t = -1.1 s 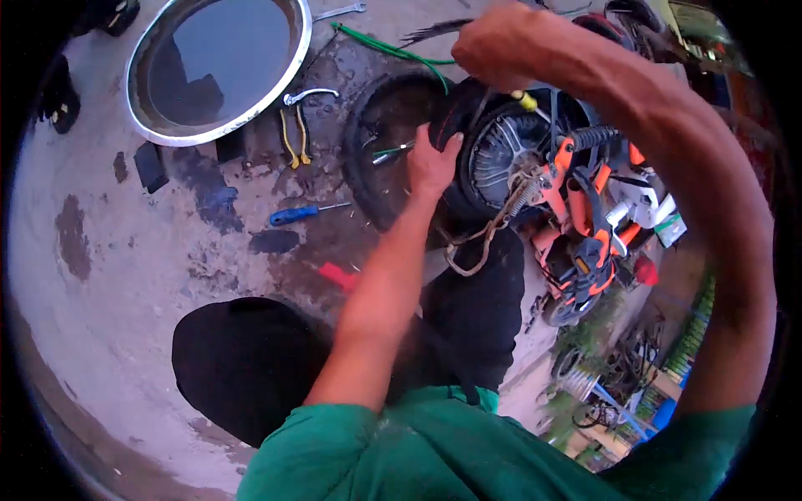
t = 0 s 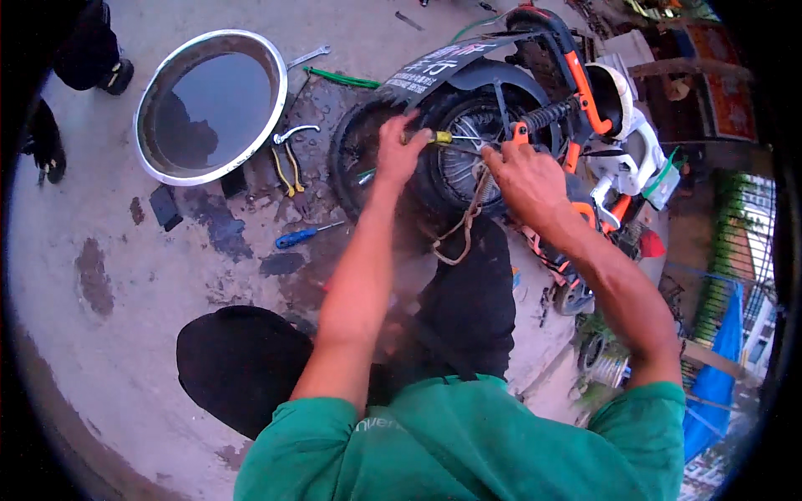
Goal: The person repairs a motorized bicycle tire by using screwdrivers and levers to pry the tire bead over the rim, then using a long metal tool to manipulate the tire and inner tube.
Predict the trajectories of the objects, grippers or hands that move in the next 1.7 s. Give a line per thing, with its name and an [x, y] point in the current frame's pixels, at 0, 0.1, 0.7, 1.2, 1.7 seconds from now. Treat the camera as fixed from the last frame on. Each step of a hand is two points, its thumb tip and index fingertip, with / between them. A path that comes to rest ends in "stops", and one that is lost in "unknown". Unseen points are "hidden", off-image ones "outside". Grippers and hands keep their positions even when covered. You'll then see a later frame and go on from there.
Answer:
yellow-handled screwdriver: [447, 138] [450, 135] [358, 174] stops
long metal tire lever: [469, 150] [472, 146] [454, 133] [513, 86] [487, 85]
left hand: [427, 136]/[412, 114] [429, 138]/[421, 117] [361, 192]/[349, 187] [419, 126]/[393, 111] [444, 110]/[411, 96]
right hand: [504, 169]/[491, 149] [499, 159]/[490, 144] [495, 121]/[496, 122] [590, 101]/[568, 94] [548, 76]/[527, 74]

